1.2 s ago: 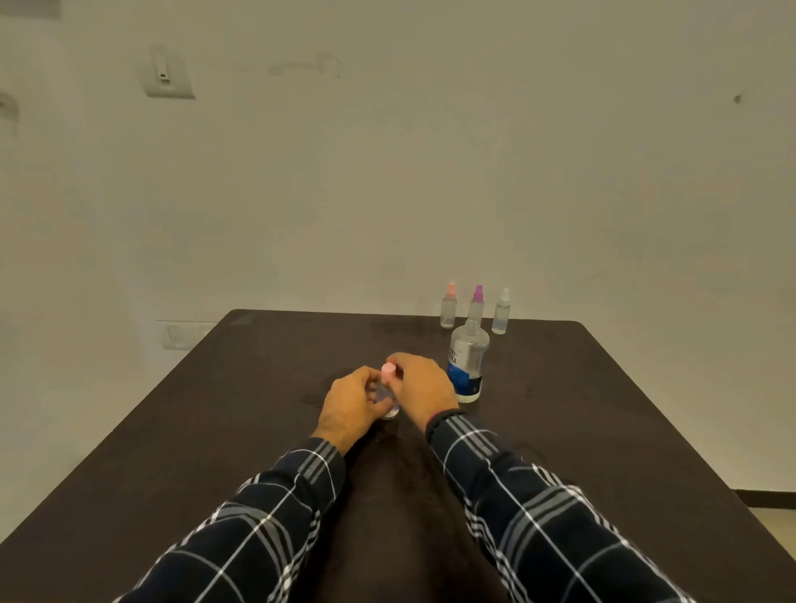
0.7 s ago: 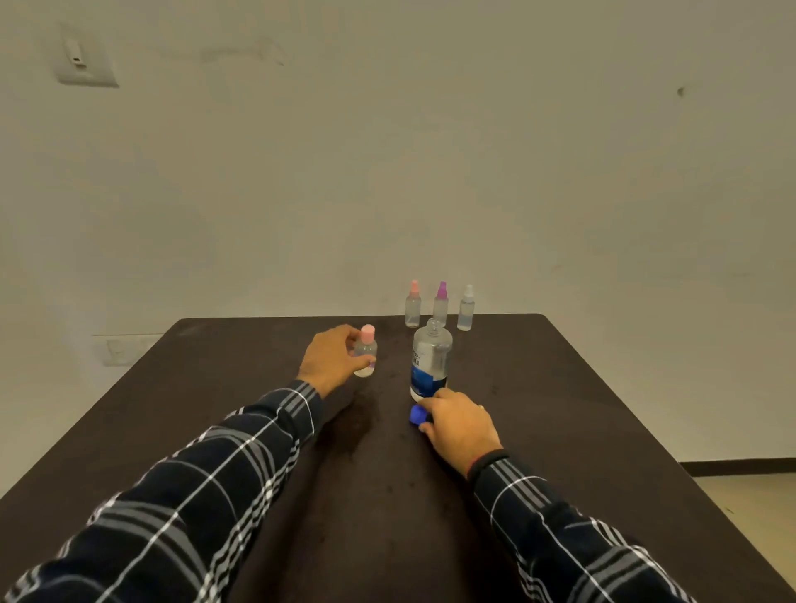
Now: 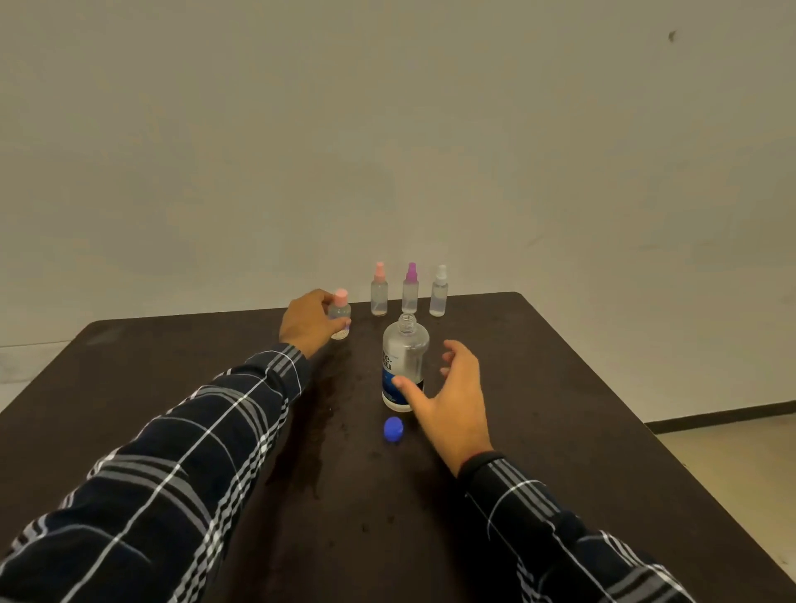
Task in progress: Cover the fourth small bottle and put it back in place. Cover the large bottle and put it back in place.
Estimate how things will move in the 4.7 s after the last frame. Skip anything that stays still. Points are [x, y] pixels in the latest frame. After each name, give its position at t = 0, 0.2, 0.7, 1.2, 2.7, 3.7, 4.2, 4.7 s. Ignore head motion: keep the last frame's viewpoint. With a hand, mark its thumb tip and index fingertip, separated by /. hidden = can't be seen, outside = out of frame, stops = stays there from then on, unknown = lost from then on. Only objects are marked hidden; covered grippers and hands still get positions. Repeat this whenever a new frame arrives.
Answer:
small wide clear bottle with pink cap: [340, 315] [340, 304] [350, 295] [337, 292] [335, 298] stops
large clear bottle with blue label: [404, 364] [404, 363] [403, 362] [403, 361] [373, 375] stops
blue bottle cap: [393, 429] [393, 429] [393, 429] [393, 429] [379, 315] [372, 322] stops
left hand: [347, 323]/[332, 304] [348, 311]/[334, 295] [356, 300]/[342, 285] [346, 304]/[323, 287] [384, 373]/[360, 324] stops
right hand: [398, 379]/[446, 339] [387, 382]/[417, 346] [388, 384]/[409, 352] [387, 388]/[410, 355] [385, 323]/[378, 300] [368, 331]/[361, 309] [363, 333]/[363, 313] [362, 331]/[373, 320]

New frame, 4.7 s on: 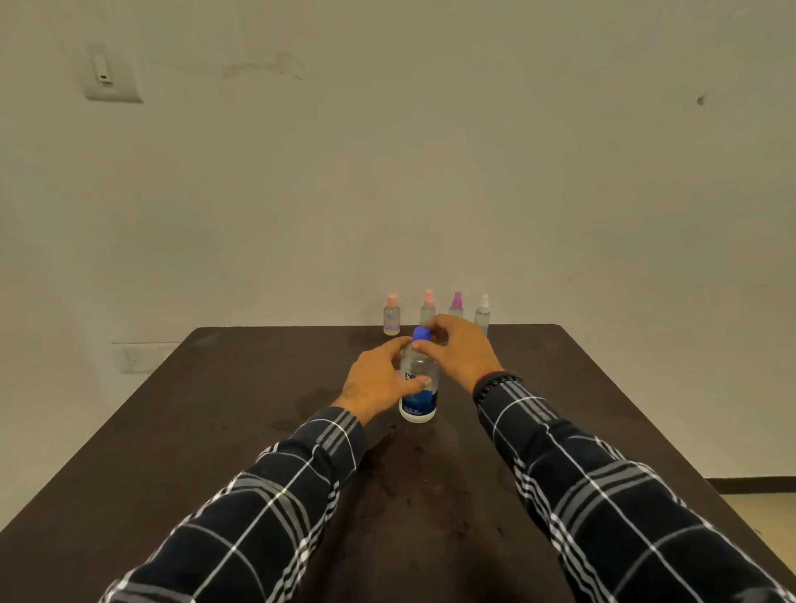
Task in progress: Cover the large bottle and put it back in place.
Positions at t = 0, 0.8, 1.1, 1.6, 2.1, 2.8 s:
large clear bottle with blue label: [419, 380] [419, 382] [418, 382] [419, 380] [424, 378] [529, 317]
blue bottle cap: [422, 334] [421, 337] [420, 337] [422, 334] [426, 334] [536, 283]
left hand: [430, 379]/[415, 338] [430, 380]/[411, 338] [427, 378]/[411, 337] [431, 380]/[413, 338] [433, 373]/[418, 338] [402, 317]/[378, 303]
right hand: [414, 342]/[423, 334] [422, 350]/[417, 323] [421, 353]/[417, 323] [439, 376]/[435, 352] [408, 392]/[428, 360] [513, 324]/[536, 310]

